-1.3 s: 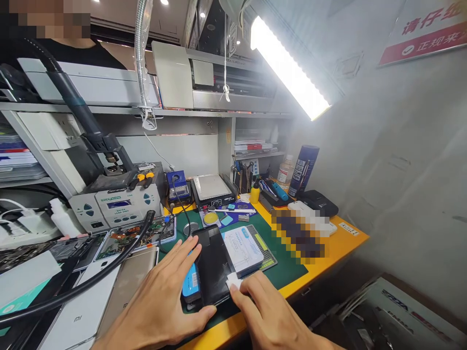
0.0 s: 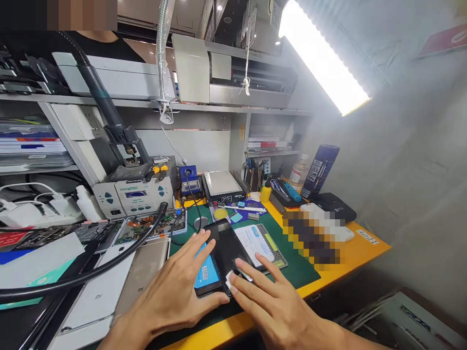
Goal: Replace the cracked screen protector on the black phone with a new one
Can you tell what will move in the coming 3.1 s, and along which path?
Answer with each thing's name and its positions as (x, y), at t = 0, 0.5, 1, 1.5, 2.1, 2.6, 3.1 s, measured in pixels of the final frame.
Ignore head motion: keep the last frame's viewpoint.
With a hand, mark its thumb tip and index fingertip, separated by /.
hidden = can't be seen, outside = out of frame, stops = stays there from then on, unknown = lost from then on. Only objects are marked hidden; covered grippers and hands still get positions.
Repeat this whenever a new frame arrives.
small white wipe: (229, 279) (231, 278) (224, 282) hidden hidden (223, 274) (221, 273)
left hand: (218, 292)/(215, 242) (218, 293)/(214, 242) (218, 294)/(214, 242) (220, 296)/(214, 242) (221, 302)/(216, 244) (227, 308)/(213, 243) (237, 278)/(242, 282)
right hand: (250, 307)/(230, 292) (256, 303)/(233, 290) (253, 310)/(225, 293) (232, 308)/(212, 280) (228, 314)/(213, 286) (243, 295)/(217, 279) (250, 305)/(216, 284)

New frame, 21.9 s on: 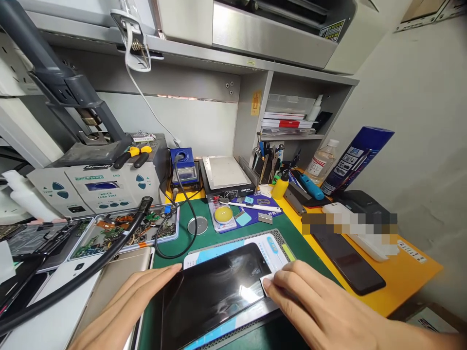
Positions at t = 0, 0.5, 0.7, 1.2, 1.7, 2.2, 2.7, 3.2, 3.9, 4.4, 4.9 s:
black phone: hidden hidden hidden (222, 282) (214, 288) (211, 291) (209, 288) (214, 290) (218, 286) (219, 283) (222, 278)
small white wipe: (266, 284) (229, 304) (242, 306) (169, 343) (211, 322) (228, 312) (207, 320) (221, 316) (196, 329) (178, 343) (164, 343)
right hand: (298, 316)/(266, 290) (239, 328)/(230, 321) (260, 329)/(244, 316) outside/(181, 342) outside/(208, 329) (255, 342)/(229, 319) (228, 343)/(207, 325) outside/(219, 328) outside/(198, 337) outside outside

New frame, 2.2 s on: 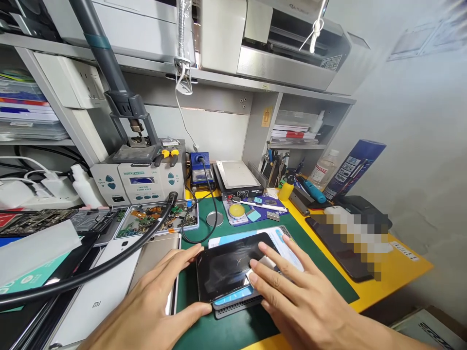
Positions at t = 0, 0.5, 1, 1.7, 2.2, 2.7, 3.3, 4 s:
black phone: (233, 266) (232, 264) (236, 265) (238, 263) (240, 260) (242, 256) (246, 262) (257, 258)
small white wipe: (250, 278) (234, 283) (246, 278) (229, 284) (215, 295) (204, 294) (201, 302) hidden
left hand: (200, 296)/(201, 249) (200, 297)/(201, 249) (199, 295)/(200, 247) (198, 298)/(200, 248) (199, 297)/(202, 248) (197, 295)/(202, 249) (193, 295)/(202, 243) (189, 295)/(194, 236)
right hand: (272, 299)/(252, 282) (251, 299)/(235, 286) (267, 301)/(245, 287) (244, 305)/(230, 292) (227, 317)/(228, 314) (216, 320)/(225, 315) outside/(197, 306) (194, 305)/(192, 253)

